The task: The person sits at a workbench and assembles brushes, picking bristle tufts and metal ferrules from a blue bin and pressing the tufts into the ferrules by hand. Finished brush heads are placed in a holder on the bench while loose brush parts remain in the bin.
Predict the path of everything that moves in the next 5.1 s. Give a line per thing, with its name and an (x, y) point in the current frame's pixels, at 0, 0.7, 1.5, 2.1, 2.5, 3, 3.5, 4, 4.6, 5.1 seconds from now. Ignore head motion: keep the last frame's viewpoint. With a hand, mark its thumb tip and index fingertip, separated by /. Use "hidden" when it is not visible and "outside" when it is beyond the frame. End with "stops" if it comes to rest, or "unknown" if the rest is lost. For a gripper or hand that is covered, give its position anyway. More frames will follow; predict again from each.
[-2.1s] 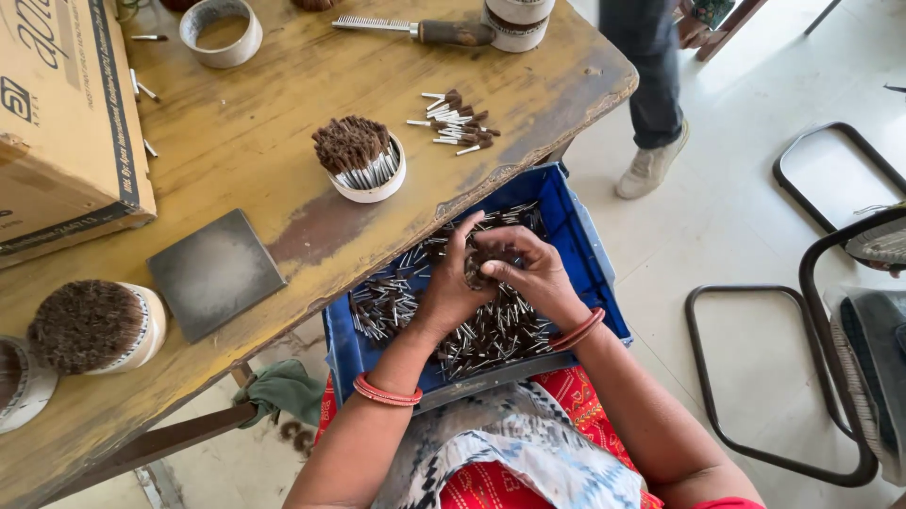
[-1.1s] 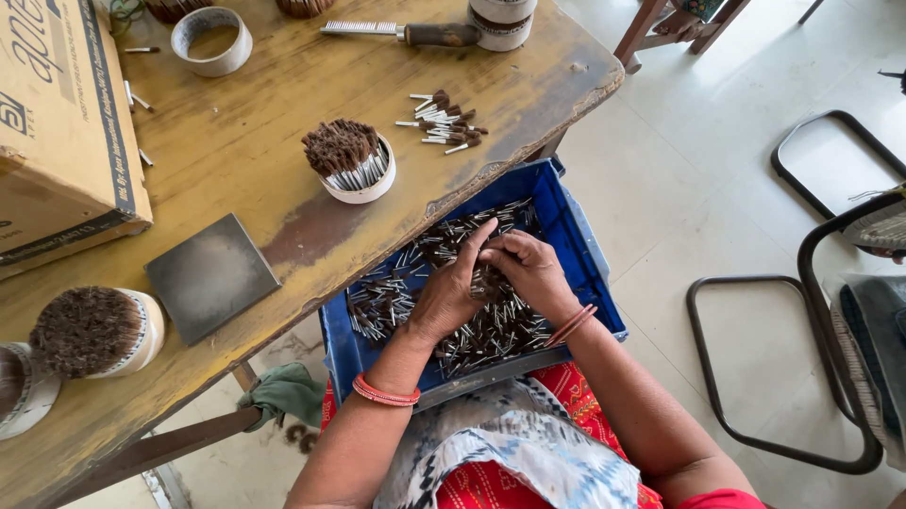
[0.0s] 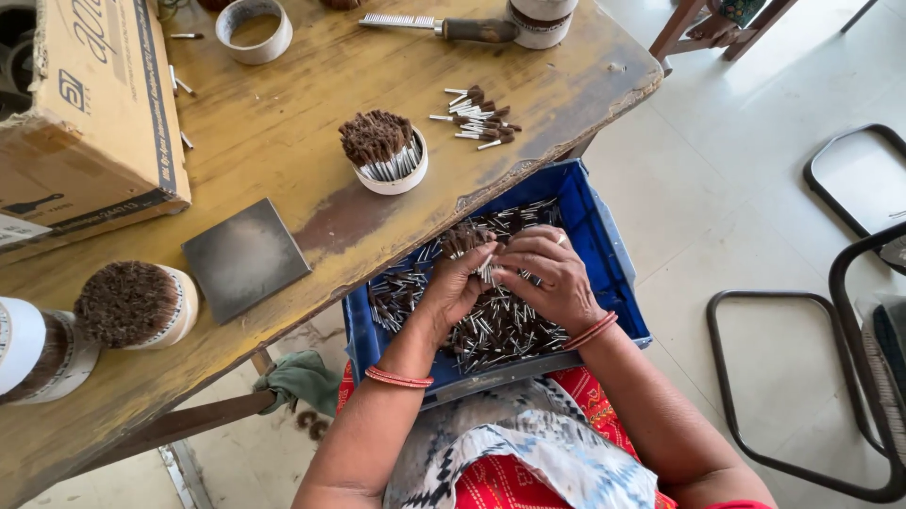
bunch of brown bristle tufts with metal ferrules: (471, 247) (489, 259) (496, 257) (486, 246) (477, 239) (490, 261) (487, 259) (467, 237) (484, 259) (476, 243)
left hand: (493, 250)/(494, 238) (515, 281)/(520, 258) (516, 268)/(497, 207) (508, 261)/(509, 247) (499, 249)/(493, 234) (502, 264)/(503, 234) (507, 269)/(509, 243) (496, 241)/(498, 230) (514, 277)/(513, 251) (500, 264)/(494, 239)
right hand: (494, 284)/(497, 254) (489, 300)/(480, 233) (507, 264)/(506, 245) (502, 281)/(502, 265) (502, 270)/(501, 252) (496, 272)/(485, 253) (497, 275)/(483, 255) (491, 281)/(489, 259) (477, 310)/(470, 240) (478, 292)/(473, 236)

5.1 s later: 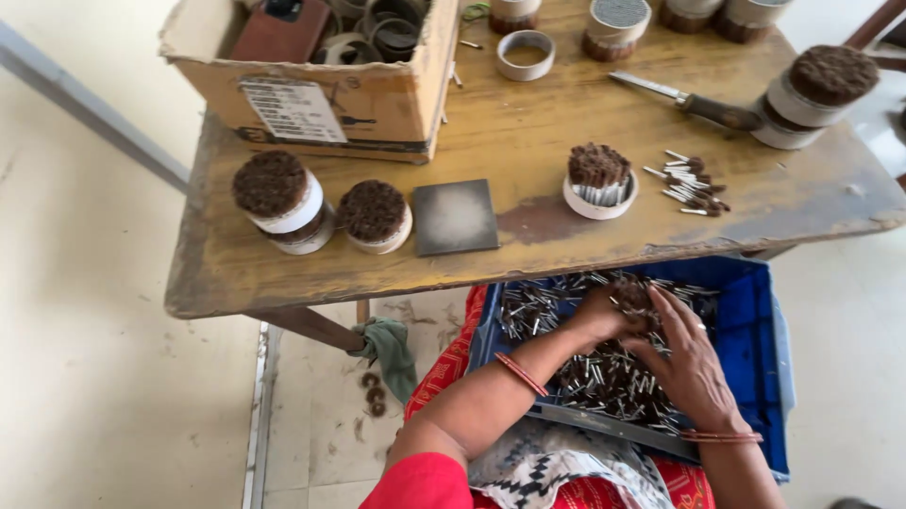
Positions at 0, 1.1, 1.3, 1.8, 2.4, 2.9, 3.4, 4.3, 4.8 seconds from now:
left hand: (650, 329)/(651, 304) (655, 308)/(657, 304) (653, 309)/(656, 302) (644, 328)/(649, 323) (641, 329)/(644, 315) (644, 349)/(655, 344) (644, 322)/(643, 299) (652, 311)/(651, 297) (654, 332)/(656, 300)
right hand: (633, 342)/(653, 290) (608, 294)/(656, 249) (610, 288)/(668, 238) (539, 366)/(566, 251) (553, 387)/(552, 352) (601, 358)/(604, 301) (659, 317)/(661, 293) (667, 322)/(670, 308) (665, 330)/(665, 306)

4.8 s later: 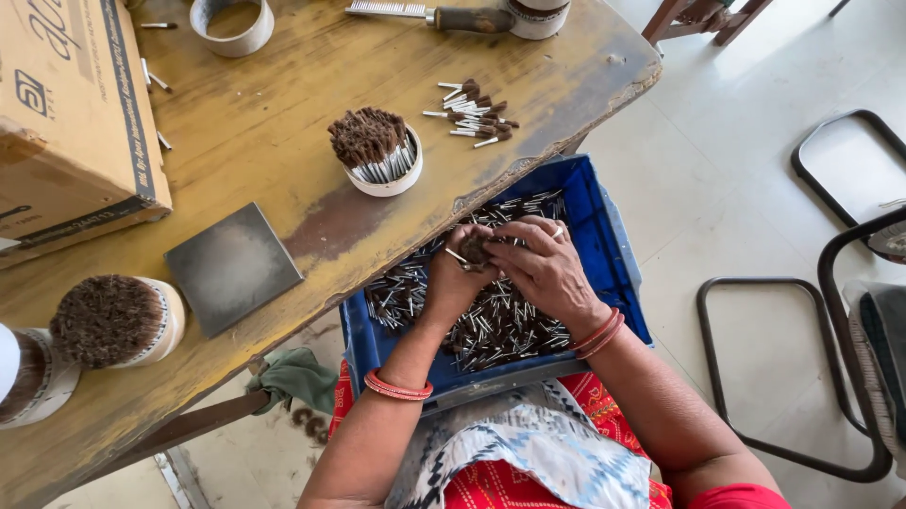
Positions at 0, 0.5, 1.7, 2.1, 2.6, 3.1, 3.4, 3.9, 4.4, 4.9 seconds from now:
bunch of brown bristle tufts with metal ferrules: (474, 250) (470, 245) (483, 256) (459, 246) (469, 267) (466, 259) (458, 256) (471, 252) (475, 262) (490, 268)
left hand: (499, 265)/(490, 234) (487, 245)/(488, 230) (494, 271)/(477, 225) (481, 248)/(476, 228) (498, 282)/(502, 259) (483, 260)/(482, 239) (467, 244)/(478, 235) (498, 267)/(498, 246) (506, 282)/(506, 258) (505, 283)/(475, 213)
right hand: (500, 268)/(489, 246) (501, 264)/(499, 241) (482, 273)/(476, 249) (499, 256)/(496, 246) (476, 307)/(455, 241) (472, 290)/(456, 235) (471, 288)/(460, 282) (493, 261)/(495, 238) (476, 304)/(457, 243) (475, 299)/(483, 249)

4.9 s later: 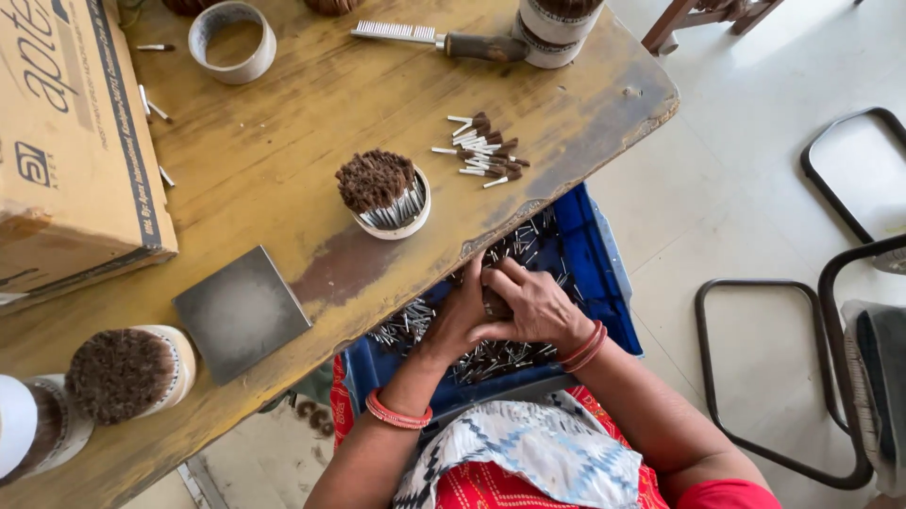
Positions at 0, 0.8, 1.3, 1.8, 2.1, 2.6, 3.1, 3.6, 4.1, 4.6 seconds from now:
bunch of brown bristle tufts with metal ferrules: (494, 300) (504, 291) (485, 281) (509, 291) (503, 312) (359, 192) (360, 211) (358, 223) hidden hidden
left hand: (508, 313)/(479, 242) (513, 299)/(507, 253) (501, 289)/(502, 269) (518, 307)/(491, 238) (525, 344)/(474, 244) (411, 247)/(282, 167) (406, 246)/(290, 166) (401, 239)/(283, 170) (396, 239)/(294, 180) (455, 332)/(446, 311)
right hand: (478, 335)/(487, 281) (515, 264)/(515, 261) (485, 314)/(487, 263) (492, 325)/(504, 262) (492, 297)/(500, 297) (368, 205)/(392, 195) (374, 230)/(360, 220) (352, 247)/(322, 186) (408, 240)/(387, 175) (500, 297)/(474, 287)

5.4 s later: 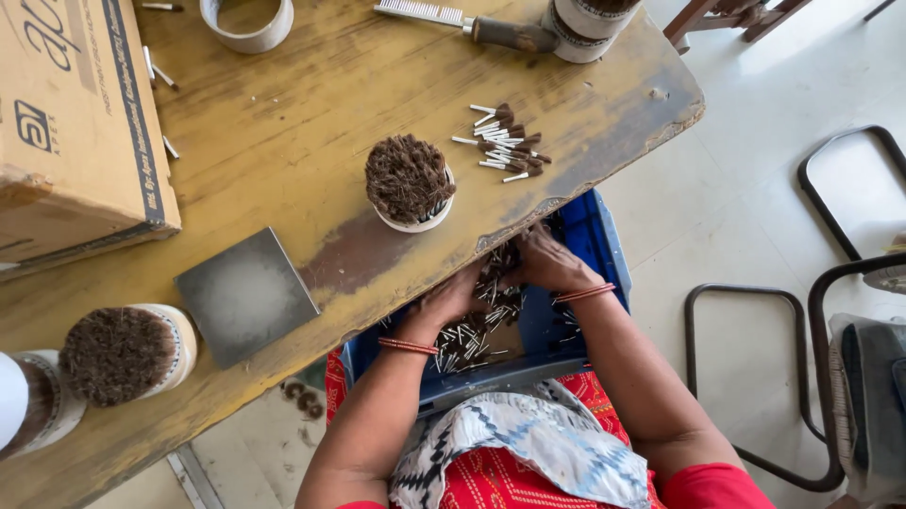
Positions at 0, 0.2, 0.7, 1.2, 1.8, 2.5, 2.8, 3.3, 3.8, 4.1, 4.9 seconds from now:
bunch of brown bristle tufts with metal ferrules: hidden hidden hidden (510, 276) (502, 276) (500, 275) (499, 289) (488, 279) (498, 272) (487, 280) (491, 292)
left hand: (488, 314)/(483, 245) (459, 263)/(464, 240) (475, 246)/(473, 237) (522, 304)/(516, 268) (511, 291)/(494, 254) (509, 290)/(497, 259) (504, 278)/(506, 270) (499, 284)/(497, 261) (499, 282)/(497, 267) (501, 276)/(498, 259) (502, 266)/(505, 262)
right hand: (501, 289)/(493, 226) (488, 298)/(480, 242) (489, 272)/(492, 229) (508, 283)/(508, 262) (497, 282)/(502, 247) (498, 281)/(498, 252) (513, 264)/(506, 251) (499, 287)/(485, 271) (496, 287)/(495, 260) (510, 284)/(498, 267) (514, 275)/(502, 258)

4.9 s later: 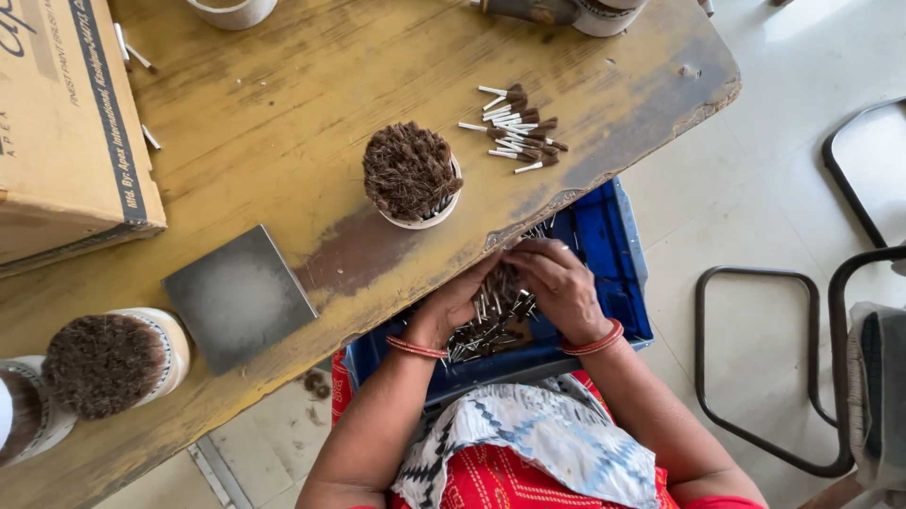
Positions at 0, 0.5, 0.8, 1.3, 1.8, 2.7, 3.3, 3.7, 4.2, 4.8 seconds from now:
bunch of brown bristle tufts with metal ferrules: (495, 286) (496, 283) (489, 289) (493, 280) (496, 281) (502, 268) (499, 279) (502, 274) (494, 290) (497, 267)
left hand: (507, 260)/(511, 254) (512, 280)/(513, 260) (497, 250)/(506, 244) (511, 276)/(512, 266) (513, 282)/(515, 257) (510, 274)/(505, 252) (506, 271)/(508, 257) (508, 271)/(507, 255) (504, 261)/(514, 253) (505, 275)/(507, 259)
right hand: (519, 272)/(507, 254) (516, 276)/(503, 263) (507, 286)/(500, 267) (525, 287)/(509, 270) (491, 312)/(491, 251) (499, 289)/(499, 252) (521, 288)/(513, 272) (511, 288)/(505, 264) (501, 301)/(505, 269) (508, 290)/(500, 266)

